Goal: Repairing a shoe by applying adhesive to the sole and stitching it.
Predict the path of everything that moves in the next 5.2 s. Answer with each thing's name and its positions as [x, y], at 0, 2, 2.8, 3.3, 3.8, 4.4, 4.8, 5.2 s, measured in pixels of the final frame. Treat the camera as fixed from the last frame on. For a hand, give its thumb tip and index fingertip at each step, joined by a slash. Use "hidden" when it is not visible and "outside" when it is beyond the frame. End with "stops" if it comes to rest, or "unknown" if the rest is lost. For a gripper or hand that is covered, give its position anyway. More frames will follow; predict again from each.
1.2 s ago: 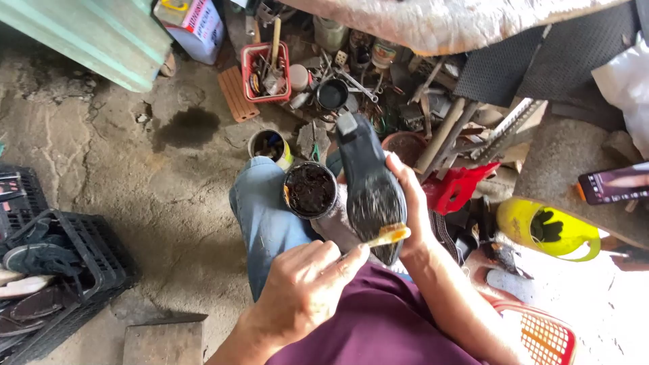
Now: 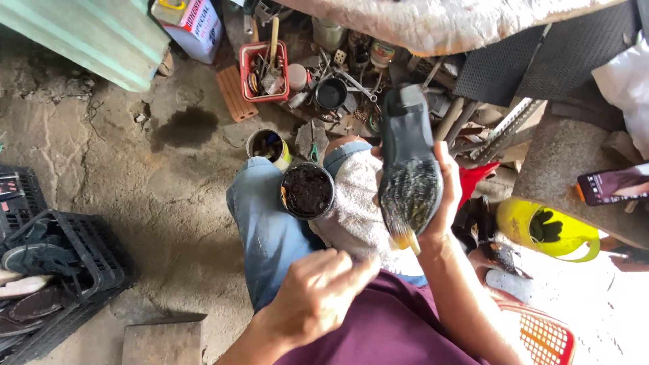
black high-heeled shoe: [409, 167] outside outside outside outside outside hidden hidden
yellow toothbrush: [396, 246] hidden hidden hidden [259, 225] [256, 228] [263, 219] [306, 187]
black rubber sole piece: hidden outside outside outside outside outside [389, 91] [396, 186]
right hand: [443, 146]/[386, 139] outside outside outside outside outside [382, 97]/[391, 75] [404, 185]/[399, 172]

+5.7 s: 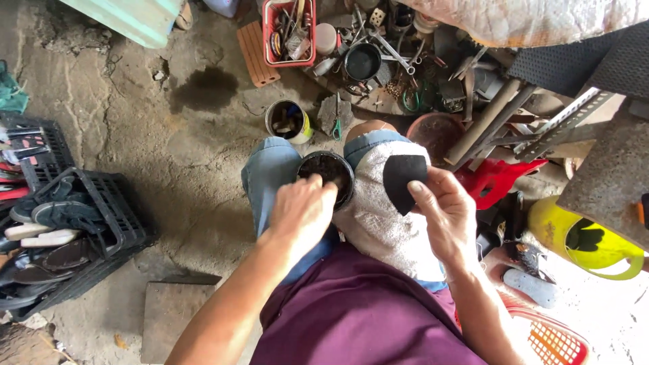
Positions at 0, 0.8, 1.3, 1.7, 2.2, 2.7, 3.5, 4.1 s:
yellow toothbrush: hidden hidden [327, 199] [287, 243] [317, 210] [293, 223] [284, 209] [333, 223]
black rubber sole piece: [404, 181] [397, 186] [397, 188] [355, 198] [377, 190] [376, 197] [342, 231] [352, 230]
left hand: [321, 195]/[324, 197] [332, 192]/[332, 202] [307, 206]/[320, 204] [262, 276]/[268, 253] [307, 221]/[315, 216] [262, 238]/[279, 229] [284, 238]/[280, 234] [310, 242]/[310, 235]
right hand: [416, 185]/[417, 170] [411, 189]/[409, 173] [411, 191]/[408, 175] [374, 197]/[374, 181] [390, 191]/[386, 175] [392, 196]/[386, 182] [359, 229]/[346, 210] [365, 226]/[355, 205]

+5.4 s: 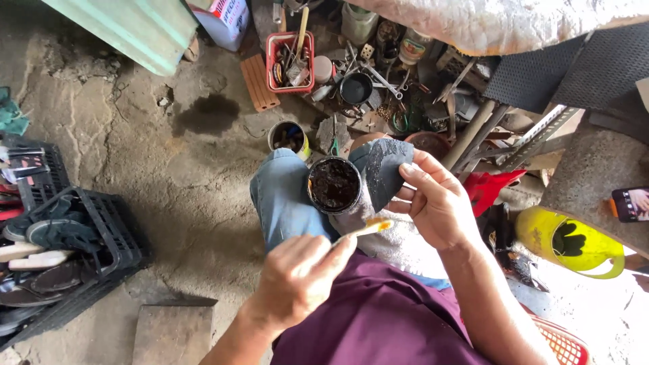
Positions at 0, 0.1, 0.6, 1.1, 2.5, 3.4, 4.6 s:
yellow toothbrush: [362, 231] [354, 206] [347, 202] [355, 200] [326, 183] [344, 204] [348, 201]
black rubber sole piece: [384, 171] [385, 174] [378, 212] [368, 223] [379, 188] [360, 220] [374, 202]
left hand: [343, 244]/[349, 230] [334, 230]/[342, 219] [320, 227]/[335, 210] [329, 226]/[344, 207] [309, 218]/[314, 201] [321, 226]/[330, 210] [324, 220]/[332, 205]
right hand: [403, 171]/[398, 157] [402, 172]/[395, 158] [390, 204]/[384, 192] [378, 216]/[368, 211] [393, 199]/[395, 183] [351, 230]/[350, 202] [363, 217]/[374, 185]

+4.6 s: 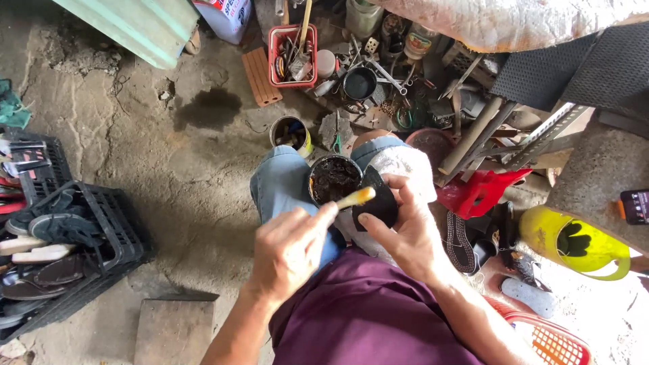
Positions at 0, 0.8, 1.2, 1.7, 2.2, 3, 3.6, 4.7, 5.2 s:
yellow toothbrush: [348, 201] [345, 197] [355, 213] [344, 211] [344, 213] [357, 205] [338, 193] [359, 203] [355, 222]
black rubber sole piece: [375, 202] [371, 194] [376, 181] [373, 189] [379, 186] [383, 193] [388, 195] [398, 186] [390, 199]
left hand: [324, 220]/[332, 205] [317, 212]/[334, 201] [332, 236]/[343, 219] [316, 226]/[328, 222] [322, 246]/[328, 228] [338, 233]/[347, 213] [329, 223]/[334, 207] [342, 229]/[348, 212] [330, 245]/[343, 229]
right hand: [364, 217]/[375, 184] [380, 208]/[379, 173] [412, 186]/[397, 170] [421, 200]/[395, 176] [434, 187]/[406, 171] [409, 185]/[404, 183] [420, 185]/[410, 181] [424, 180]/[420, 175] [416, 182]/[404, 176]

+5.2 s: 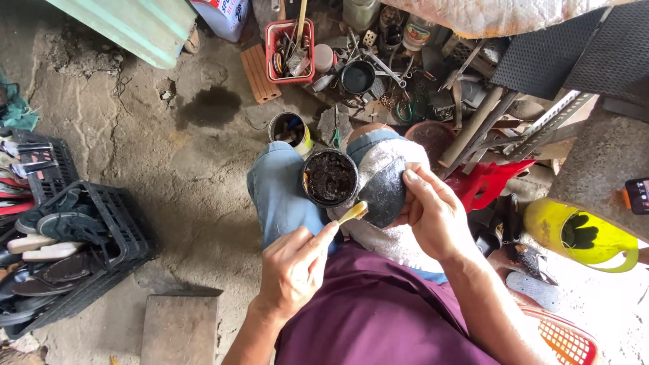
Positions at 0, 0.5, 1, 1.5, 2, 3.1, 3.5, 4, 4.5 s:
yellow toothbrush: [347, 216] [333, 196] [340, 216] [356, 204] [360, 204] [340, 224] [351, 221] [354, 218] [350, 205]
black rubber sole piece: [384, 193] [375, 207] [375, 186] [381, 181] [373, 217] [382, 186] [381, 177] [378, 185] [367, 208]
left hand: [323, 238]/[334, 222] [309, 219]/[321, 204] [308, 230]/[322, 215] [321, 225]/[346, 214] [327, 223]/[351, 209] [309, 234]/[330, 222] [321, 235]/[341, 223] [329, 240]/[341, 224] [326, 229]/[339, 210]
right hand: [409, 175]/[399, 168] [398, 184]/[388, 183] [401, 172]/[387, 168] [414, 167]/[399, 163] [398, 192]/[382, 190] [405, 169]/[400, 170] [408, 168]/[402, 163] [407, 169]/[393, 167] [413, 187]/[360, 189]

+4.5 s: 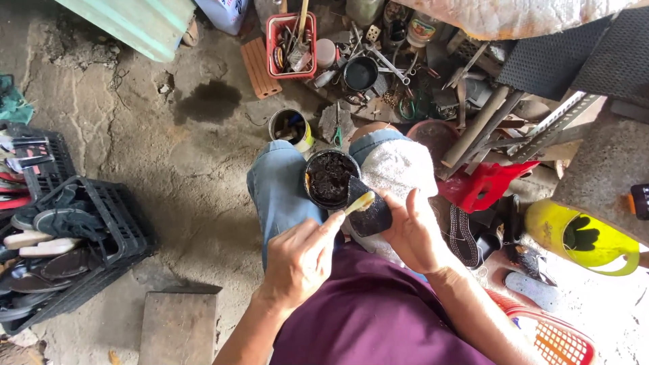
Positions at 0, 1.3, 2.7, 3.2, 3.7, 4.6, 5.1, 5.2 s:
yellow toothbrush: [352, 208] [306, 185] [285, 189] [315, 190] [301, 199] [304, 198] [325, 171] [326, 167]
black rubber sole piece: [369, 210] [367, 228] outside outside outside outside hidden hidden
black rubber sole piece: hidden hidden outside outside outside [502, 70] [418, 178] [412, 176]
left hand: [327, 231]/[341, 213] [296, 214]/[299, 197] [271, 222]/[273, 206] [302, 213]/[304, 206] [286, 228]/[282, 221] [287, 220]/[292, 208] [317, 193]/[319, 185] [322, 193]/[322, 188]
right hand: [416, 189]/[362, 190] [417, 198]/[357, 207] [404, 197]/[399, 167] [411, 179]/[411, 187] [462, 143]/[459, 142] [466, 90]/[485, 88] [418, 186]/[421, 167] [417, 184]/[420, 165]

